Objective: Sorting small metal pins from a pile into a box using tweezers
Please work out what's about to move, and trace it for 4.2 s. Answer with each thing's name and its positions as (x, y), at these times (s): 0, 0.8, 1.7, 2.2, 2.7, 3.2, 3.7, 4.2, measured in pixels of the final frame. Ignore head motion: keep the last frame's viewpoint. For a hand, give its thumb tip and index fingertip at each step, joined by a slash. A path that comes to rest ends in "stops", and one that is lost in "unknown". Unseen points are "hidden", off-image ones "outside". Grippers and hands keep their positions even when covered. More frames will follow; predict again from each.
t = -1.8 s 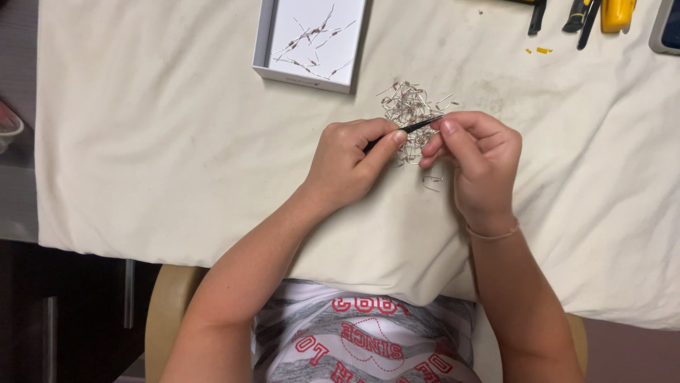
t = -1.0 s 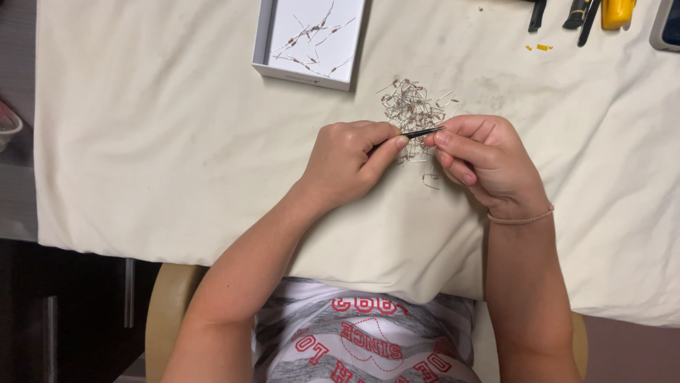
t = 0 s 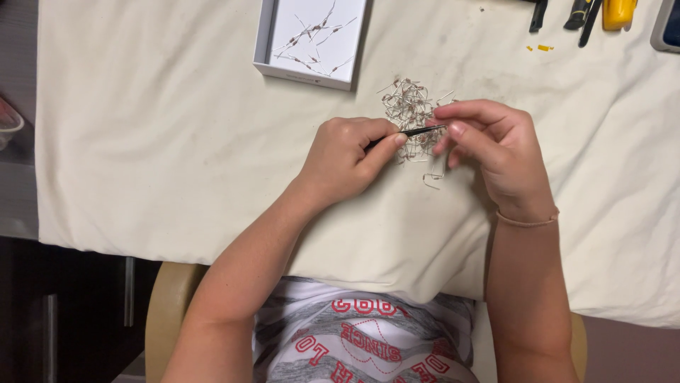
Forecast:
black tweezers: (405, 134) (406, 130) (402, 121) (388, 109) (282, 42) (350, 76) (383, 100) (388, 105)
thin metal pin with brown bead: (444, 126) (437, 120) (437, 104) (420, 88) hidden hidden hidden hidden
left hand: (397, 133)/(399, 146) (402, 134)/(392, 141) (395, 124)/(399, 138) (388, 109)/(396, 126) (282, 51)/(284, 64) (354, 88)/(352, 75) (386, 103)/(391, 95) (391, 107)/(394, 99)
right hand: (447, 128)/(438, 113) (436, 111)/(437, 118) (431, 119)/(426, 113) (433, 119)/(436, 98) (436, 119)/(441, 105) (446, 104)/(448, 101) (454, 108)/(444, 106) (449, 115)/(449, 113)

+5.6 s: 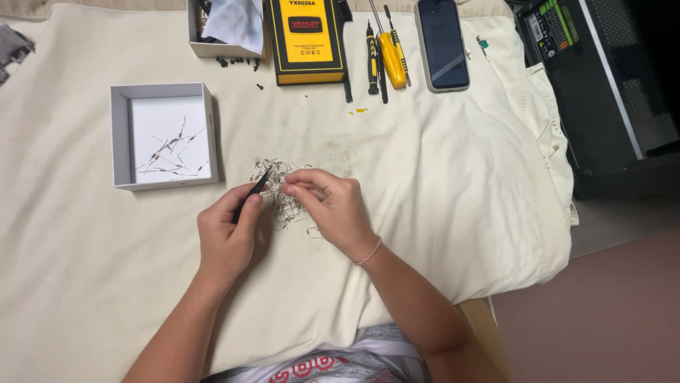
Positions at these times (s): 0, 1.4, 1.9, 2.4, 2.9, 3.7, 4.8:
black tweezers: (255, 190) (268, 208) (268, 209) (268, 208) (267, 209) (258, 204) (260, 212)
thin metal pin with brown bead: (282, 185) (298, 189) (296, 191) (296, 189) (295, 192) (281, 186) (288, 200)
left hand: (255, 195)/(264, 188) (268, 209)/(274, 215) (266, 209)/(272, 219) (266, 208)/(272, 217) (264, 210)/(271, 219) (255, 204)/(264, 218) (255, 214)/(260, 223)
right hand: (290, 187)/(284, 175) (301, 185)/(305, 196) (300, 186)/(302, 196) (297, 185)/(299, 194) (297, 189)/(300, 199) (274, 191)/(276, 182) (285, 208)/(292, 210)

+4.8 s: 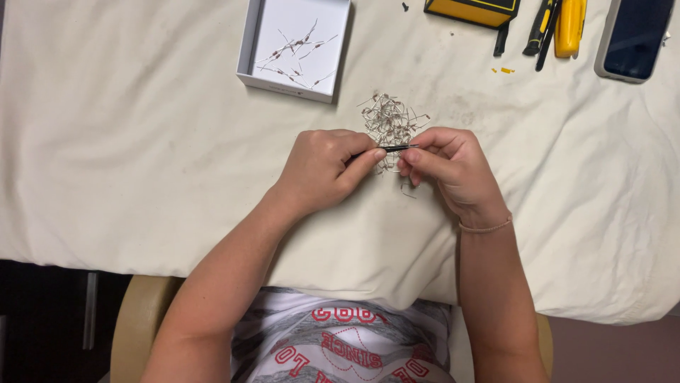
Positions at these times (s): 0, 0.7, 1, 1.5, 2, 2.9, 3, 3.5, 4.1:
black tweezers: (381, 150) (378, 153) (374, 142) (371, 133) (373, 134) (375, 139) (375, 139) (380, 147) (386, 161)
thin metal pin with brown bead: (412, 147) (409, 152) (405, 137) (409, 132) (402, 136) (404, 134) (404, 135) (403, 141) (411, 161)
left hand: (378, 149)/(375, 161) (376, 153)/(368, 164) (372, 141)/(369, 156) (366, 133)/(366, 151) (370, 137)/(372, 147) (372, 139)/(373, 153) (372, 139)/(372, 153) (378, 149)/(366, 157) (385, 164)/(375, 172)
right hand: (402, 154)/(406, 158) (404, 162)/(402, 164) (401, 146)/(404, 146) (416, 132)/(414, 139) (406, 137)/(406, 145) (402, 142)/(404, 150) (404, 143)/(404, 149) (407, 140)/(404, 126) (416, 152)/(408, 154)

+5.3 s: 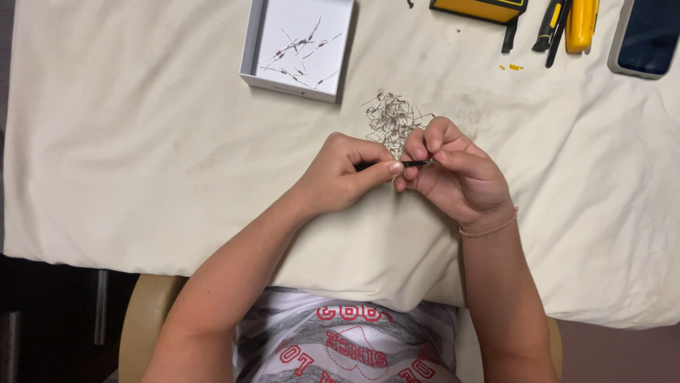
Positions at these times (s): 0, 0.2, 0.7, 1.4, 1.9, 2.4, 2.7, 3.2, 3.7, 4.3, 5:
black tweezers: (396, 164) (356, 106) (287, 33) (380, 121) (390, 135) (388, 138) (387, 138) (391, 143) (392, 148) (393, 146) (388, 140)
thin metal pin with brown bead: (430, 161) (388, 90) hidden hidden hidden hidden hidden hidden hidden hidden hidden
left hand: (404, 167)/(403, 182) (355, 107)/(357, 124) (289, 38)/(279, 39) (381, 128)/(381, 131) (392, 140)/(393, 142) (393, 145)/(393, 148) (391, 144)/(392, 150) (391, 145)/(393, 156) (391, 148)/(394, 162) (392, 146)/(394, 158) (386, 140)/(390, 155)
right hand: (437, 156)/(434, 149) (473, 129)/(434, 106) (415, 138)/(421, 131) (435, 124)/(441, 115) (445, 118)/(443, 106) (445, 121)/(442, 120) (451, 124)/(447, 123) (434, 133)/(434, 129) (436, 133)/(436, 128) (436, 132)/(435, 131) (432, 122)/(440, 113)

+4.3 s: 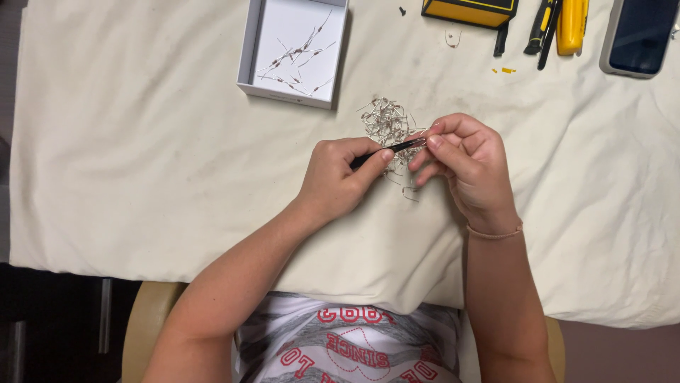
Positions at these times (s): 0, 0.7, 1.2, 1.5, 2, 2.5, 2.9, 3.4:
thin metal pin with brown bead: (425, 138) (418, 130) (416, 127) (415, 131) (416, 133) (418, 153) (415, 149) (409, 141)
left hand: (387, 151)/(389, 162) (381, 145)/(386, 159) (378, 142)/(383, 158) (379, 146)/(382, 161) (380, 145)/(381, 162) (380, 158)/(380, 172) (377, 151)/(377, 166) (374, 145)/(374, 163)
right hand: (431, 136)/(430, 134) (426, 126)/(433, 117) (412, 131)/(429, 109) (408, 133)/(414, 119) (404, 138)/(404, 133) (406, 160)/(412, 155) (406, 156)/(411, 152) (402, 152)/(408, 146)

